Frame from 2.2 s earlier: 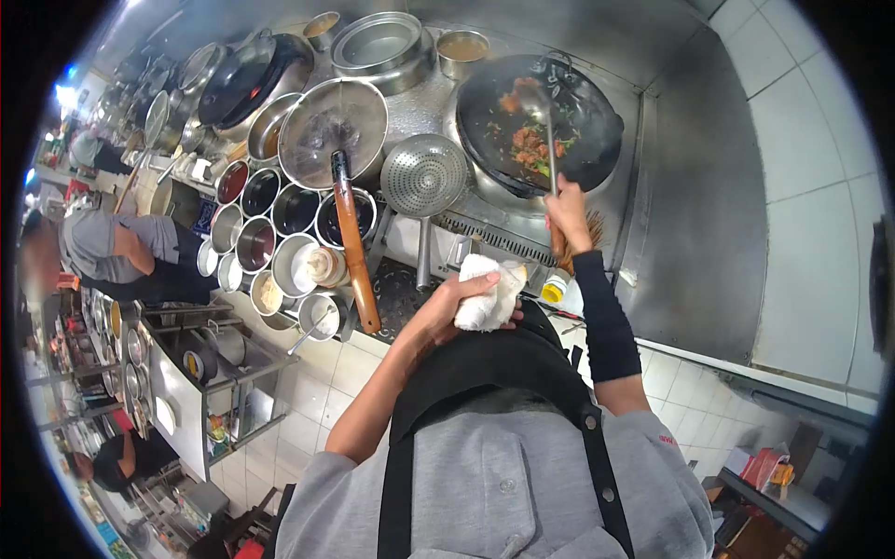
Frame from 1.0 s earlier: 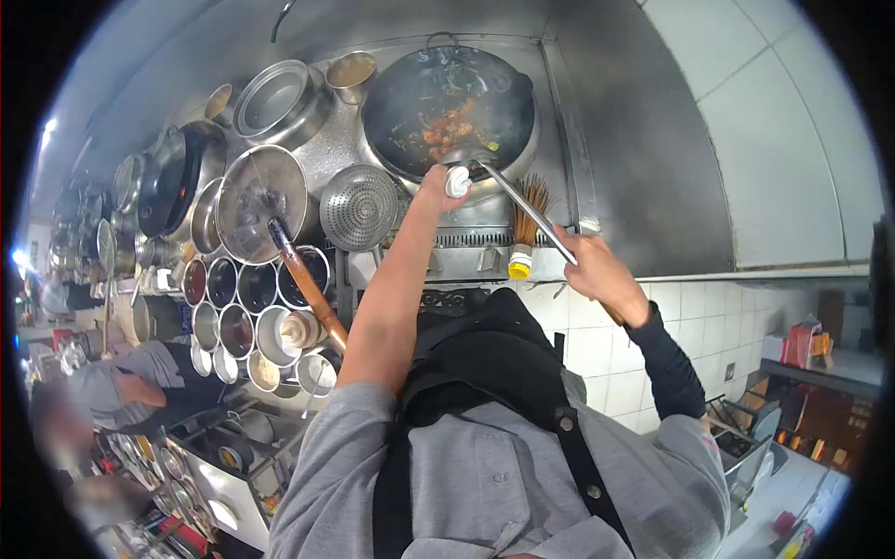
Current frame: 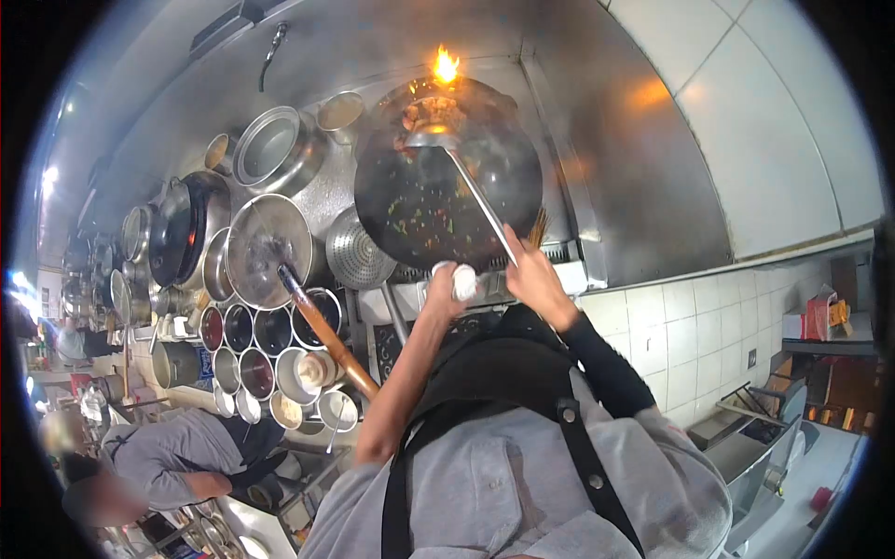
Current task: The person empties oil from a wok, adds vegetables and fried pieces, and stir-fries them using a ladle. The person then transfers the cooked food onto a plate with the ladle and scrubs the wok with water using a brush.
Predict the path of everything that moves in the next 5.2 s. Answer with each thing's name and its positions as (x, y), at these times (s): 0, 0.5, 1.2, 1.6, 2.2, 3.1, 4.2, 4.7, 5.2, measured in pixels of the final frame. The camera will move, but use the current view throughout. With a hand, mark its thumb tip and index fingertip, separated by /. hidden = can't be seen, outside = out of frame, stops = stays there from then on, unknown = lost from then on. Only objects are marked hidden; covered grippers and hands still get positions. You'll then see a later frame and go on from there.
black wok: (447, 175) (437, 159) (434, 172) (437, 170) (422, 186) (345, 313) outside outside outside
long steel ladle: (480, 200) (482, 204) (481, 247) (472, 266) (475, 255) (500, 304) outside (234, 554) (230, 540)
white cloth: (459, 282) (455, 240) (427, 273) (445, 263) (405, 286) (436, 421) (445, 558) outside outside
stir-fried pieces with vegetables: (434, 115) (427, 152) (410, 163) (428, 198) (429, 188) (348, 282) outside outside (241, 554)
left hand: (452, 253)/(462, 251) (446, 223)/(455, 225) (441, 270)/(440, 272) (439, 245)/(444, 249) (407, 277)/(412, 282) (437, 412)/(440, 409) outside outside outside
right hand: (517, 266)/(512, 226) (532, 261)/(519, 225) (499, 282)/(494, 283) (504, 286)/(493, 288) (506, 276)/(493, 276) (616, 372)/(583, 339) (324, 552)/(323, 548) (235, 546)/(237, 546) (235, 532)/(231, 530)

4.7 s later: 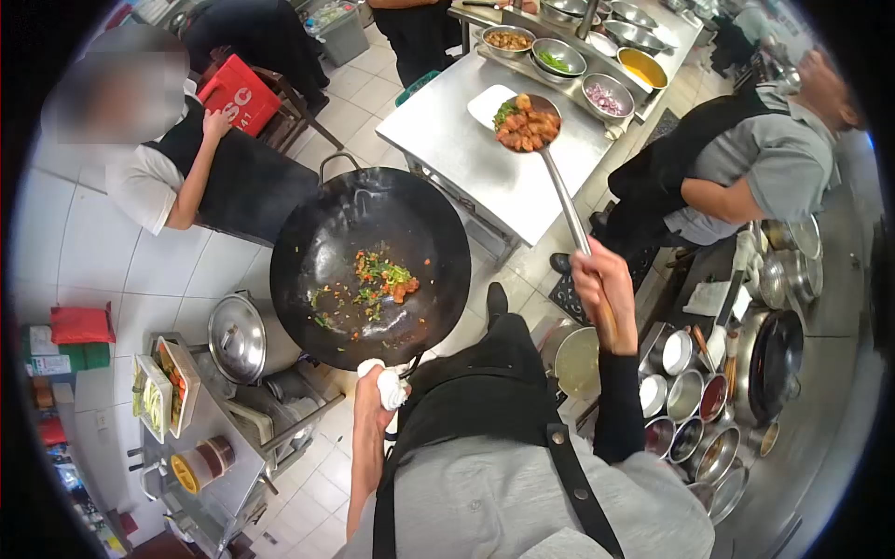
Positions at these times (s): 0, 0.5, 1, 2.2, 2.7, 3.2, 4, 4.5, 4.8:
black wok: (371, 268) (379, 214) (383, 161) (421, 44) (432, 40) (439, 40) (424, 34) stops
long steel ladle: (566, 210) (555, 143) (557, 119) (557, 121) (502, 81) (474, 61) (548, 119) (509, 107) (517, 83)
white cloth: (386, 386) (417, 323) (419, 256) (438, 119) stops
stir-fried pieces with vegetables: (526, 124) (507, 107) stops
left hand: (382, 367)/(388, 367) (410, 304)/(414, 301) (417, 241)/(422, 243) (437, 110)/(440, 111) stops
right hand: (583, 260)/(574, 242) (566, 187)/(566, 164) (575, 188)/(577, 155) (601, 170)/(591, 137) (545, 128)/(538, 98) (529, 108)/(519, 78) (586, 165)/(578, 138) (559, 149)/(547, 122) (560, 134)/(552, 104)

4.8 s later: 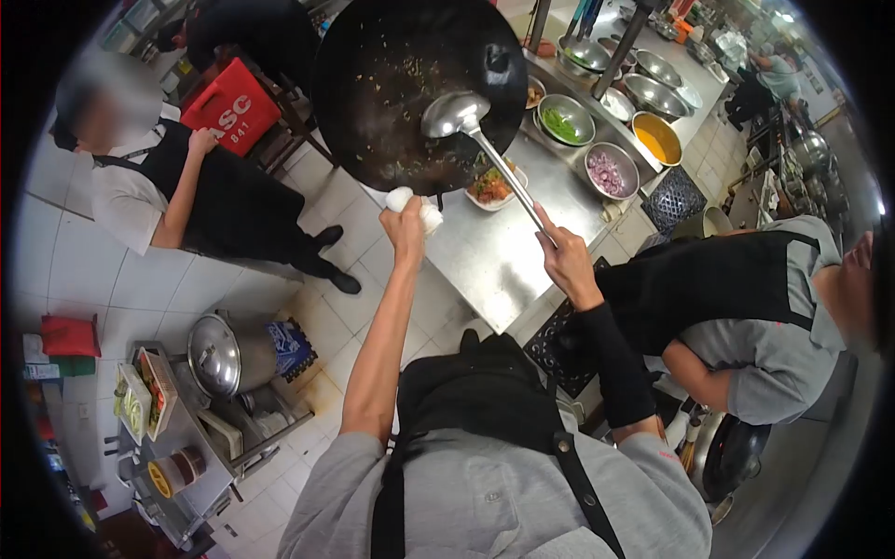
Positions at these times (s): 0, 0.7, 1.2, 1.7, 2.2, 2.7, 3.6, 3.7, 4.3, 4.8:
black wok: (420, 87) (400, 96) (441, 341) outside outside outside stops
long steel ladle: (506, 173) (550, 232) (512, 471) outside outside outside outside outside outside outside
white cloth: (417, 210) (395, 216) (343, 459) outside outside outside outside outside outside outside
left hand: (415, 197)/(420, 197) (394, 203)/(398, 205) (354, 454)/(358, 456) outside outside outside outside outside outside outside
right hand: (543, 240)/(541, 207) (557, 311)/(567, 285) (465, 531)/(469, 547) outside outside outside outside outside outside outside

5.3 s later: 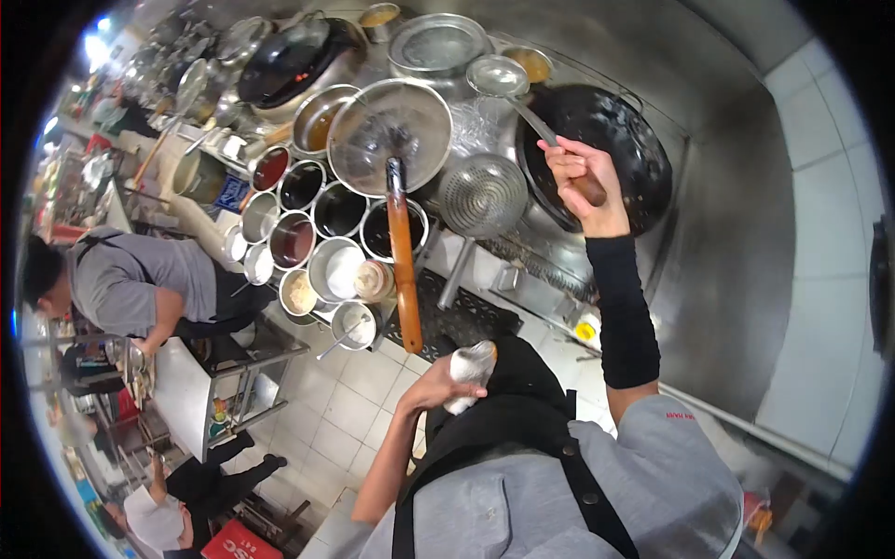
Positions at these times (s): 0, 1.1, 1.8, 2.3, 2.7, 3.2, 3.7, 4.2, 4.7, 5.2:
long steel ladle: (538, 129) (689, 290) (613, 257) (457, 63) (443, 60) (546, 38) (499, 87) (474, 65) (442, 34) (482, 48)
white cloth: (470, 375) hidden (416, 383) (378, 446) (379, 433) (381, 416) (382, 415) (395, 421) stops
left hand: (486, 394)/(484, 369) (528, 324)/(530, 323) (423, 378)/(426, 376) (382, 436)/(383, 433) (392, 424)/(394, 424) (388, 410)/(391, 414) (390, 413)/(392, 414) (399, 422)/(398, 420) stops
right hand: (562, 138)/(549, 143) (655, 367)/(658, 370) (580, 346)/(586, 349) (462, 93)/(467, 103) (455, 51)/(457, 53) (556, 38)/(558, 45) (528, 116)/(528, 114) (486, 106)/(491, 102) (454, 24)/(458, 27) (494, 73)/(497, 69)

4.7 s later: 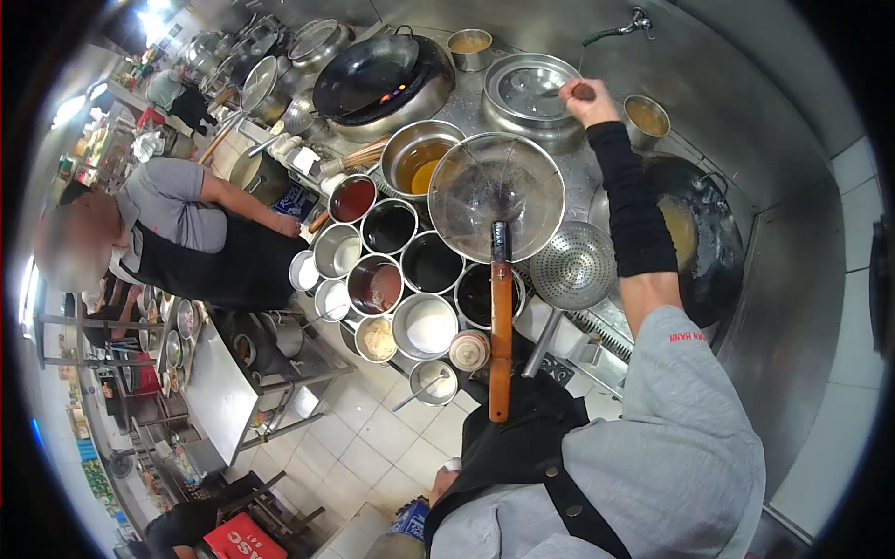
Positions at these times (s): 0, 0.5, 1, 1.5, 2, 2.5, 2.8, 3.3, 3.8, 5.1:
long steel ladle: (562, 92) (612, 126) (560, 118) (647, 237) (715, 408) (675, 407) (682, 402) (694, 404) stops
white cloth: (452, 467) (453, 464) (453, 485) (450, 472) (449, 461) (465, 433) (488, 419) (485, 421) (502, 418) (594, 413)
bamboo wok brush with yellow cap: (661, 386) (661, 386) (661, 386) (661, 386) (661, 386) (661, 386) (661, 386) (709, 395) (683, 244) (674, 262)
left hand: (459, 468)/(458, 466) (459, 465)/(459, 463) (458, 477)/(458, 477) (448, 478)/(448, 476) (453, 471)/(452, 466) (469, 443)/(462, 436) (493, 429)/(480, 419) (494, 424)/(481, 420) (511, 426)/(497, 419) (605, 414)/(597, 399)
right hand: (577, 84)/(581, 88) (621, 158)/(624, 152) (561, 122)/(561, 127) (664, 258)/(647, 256) (706, 429)/(702, 434) (639, 440)/(642, 442) (659, 414)/(670, 416) (713, 411)/(711, 406) (688, 257)/(693, 250) (678, 280)/(686, 273)

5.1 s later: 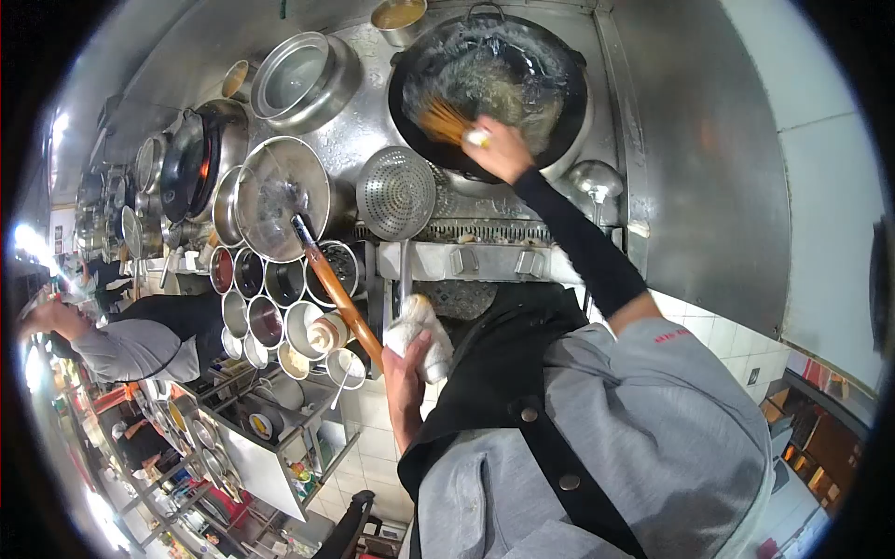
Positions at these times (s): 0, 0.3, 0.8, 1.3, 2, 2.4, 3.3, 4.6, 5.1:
black wok: (487, 98) (487, 98) (487, 98) (494, 97) (472, 120) (508, 94) (502, 101) (480, 96) (480, 96)
white cloth: (418, 340) (409, 348) (454, 214) (482, 186) (429, 215) (445, 190) (436, 199) (430, 257) (417, 267)
bamboo wok brush with yellow cap: (453, 126) (518, 62) (537, 157) (620, 141) (520, 185) (523, 179) (501, 182) (528, 48) (518, 33)
left hand: (425, 336)/(423, 321) (397, 334)/(418, 316) (453, 188)/(464, 195) (477, 166)/(488, 169) (435, 193)/(436, 199) (461, 174)/(446, 184) (445, 188)/(440, 193) (443, 261)/(412, 249) (462, 347)/(462, 321)
right hand: (472, 139)/(481, 124) (515, 89)/(526, 75) (562, 177)/(563, 154) (622, 189)/(649, 168) (547, 210)/(553, 194) (547, 200)/(547, 190) (530, 218)/(537, 190) (524, 80)/(532, 65) (503, 71)/(515, 61)

